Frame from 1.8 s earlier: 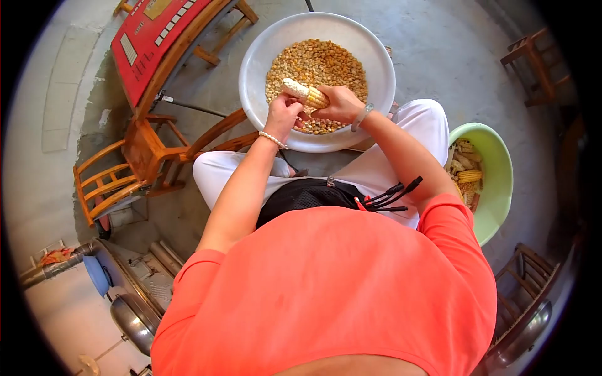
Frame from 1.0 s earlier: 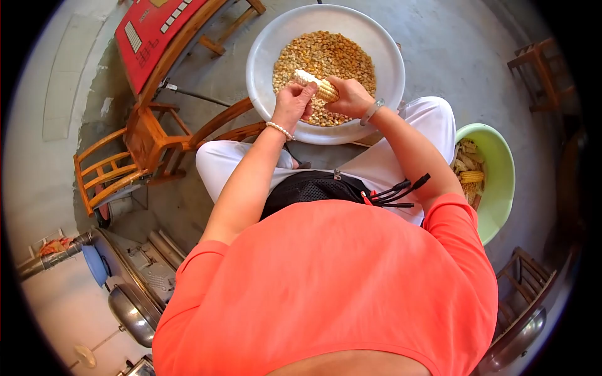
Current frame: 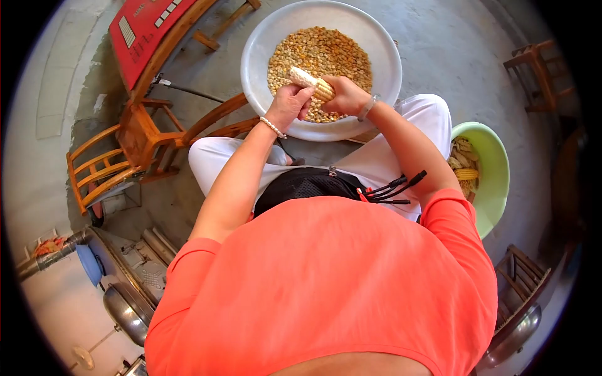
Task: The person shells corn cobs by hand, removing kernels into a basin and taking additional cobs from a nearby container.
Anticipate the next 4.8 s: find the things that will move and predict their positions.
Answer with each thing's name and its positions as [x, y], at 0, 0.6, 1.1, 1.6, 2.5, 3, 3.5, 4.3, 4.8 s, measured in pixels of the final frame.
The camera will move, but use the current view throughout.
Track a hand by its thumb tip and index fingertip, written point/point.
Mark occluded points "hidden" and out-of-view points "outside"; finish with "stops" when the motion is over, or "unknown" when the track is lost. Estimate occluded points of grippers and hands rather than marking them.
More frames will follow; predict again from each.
right hand: [325, 108]/[320, 95] [327, 99]/[329, 87] [327, 100]/[328, 89] [320, 103]/[324, 88] [327, 99]/[331, 86] [329, 99]/[328, 88] [319, 103]/[322, 85] [327, 100]/[329, 88] [327, 103]/[326, 90]

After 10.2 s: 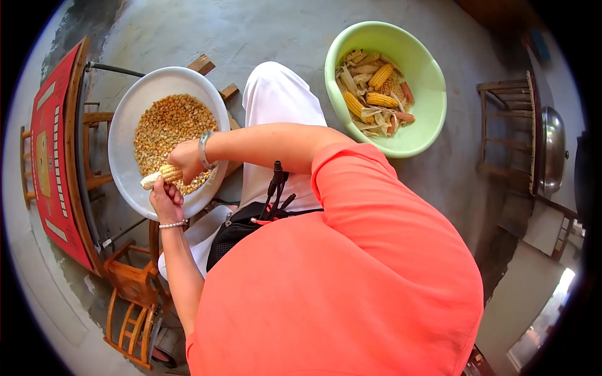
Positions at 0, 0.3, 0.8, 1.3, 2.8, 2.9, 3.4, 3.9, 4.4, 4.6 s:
left hand: [158, 174]/[165, 187] [156, 173]/[165, 186] [158, 178]/[161, 174] [156, 174]/[166, 181] [161, 177]/[169, 182] [159, 178]/[168, 182] [157, 177]/[160, 172] [166, 178]/[165, 175] [158, 174]/[168, 181] [160, 174]/[169, 183]
right hand: [189, 183]/[183, 173] [188, 181]/[179, 169] [171, 182]/[176, 171] [187, 175]/[177, 165] [187, 183]/[181, 173] [186, 186]/[182, 177] [180, 185]/[178, 174] [181, 180]/[168, 166] [181, 167]/[175, 158] [183, 168]/[178, 160]

